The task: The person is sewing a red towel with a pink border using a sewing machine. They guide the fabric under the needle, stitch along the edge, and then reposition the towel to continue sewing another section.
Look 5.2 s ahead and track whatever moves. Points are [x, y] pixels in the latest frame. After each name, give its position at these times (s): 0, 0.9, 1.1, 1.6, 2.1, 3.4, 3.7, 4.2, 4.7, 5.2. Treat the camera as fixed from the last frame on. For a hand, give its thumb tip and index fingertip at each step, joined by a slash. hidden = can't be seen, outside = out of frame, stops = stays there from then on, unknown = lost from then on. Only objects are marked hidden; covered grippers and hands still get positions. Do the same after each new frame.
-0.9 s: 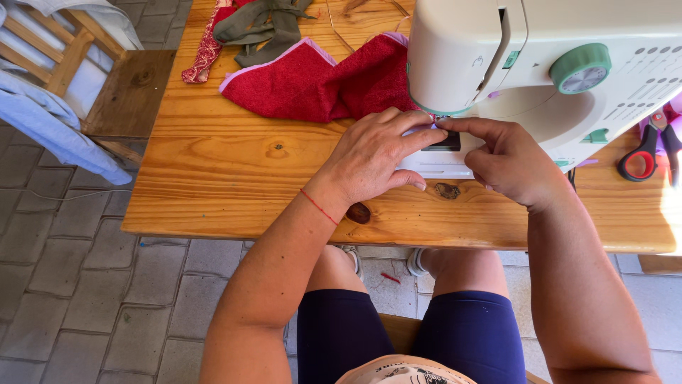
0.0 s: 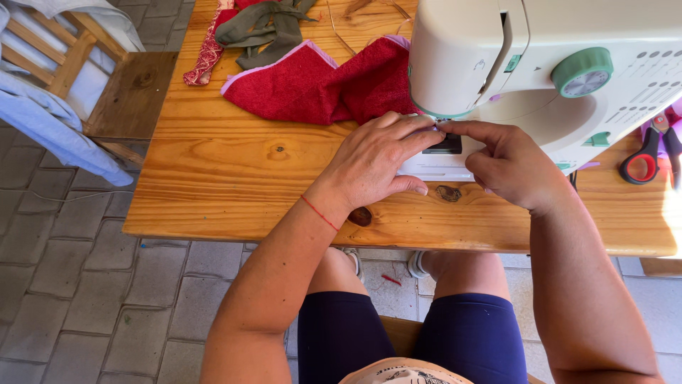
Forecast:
left hand: [425, 191]/[441, 136] [426, 185]/[439, 129] [428, 186]/[439, 129] [431, 186]/[443, 127] [433, 188]/[442, 127] [426, 187]/[431, 124] [426, 186]/[430, 123] [427, 187]/[429, 123] [421, 182]/[428, 126] [408, 175]/[428, 127]
right hand: [482, 163]/[436, 132] [509, 124]/[491, 108] [497, 94]/[486, 121] [489, 86]/[475, 96] [492, 90]/[478, 103] [578, 178]/[616, 139] [576, 180]/[610, 140] stops

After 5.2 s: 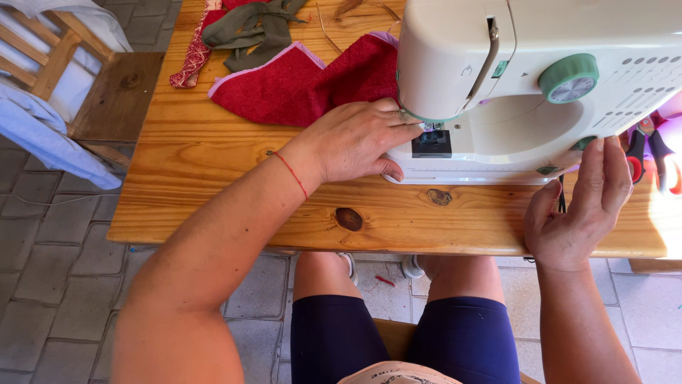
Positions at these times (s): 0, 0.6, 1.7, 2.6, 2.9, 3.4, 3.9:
left hand: [399, 179]/[418, 130] [402, 198]/[413, 136] [417, 81]/[405, 90] [411, 88]/[398, 89] [414, 93]/[400, 98] stops
right hand: [564, 184]/[597, 145] [562, 183]/[599, 143] [395, 180]/[407, 136] [400, 182]/[416, 156] stops

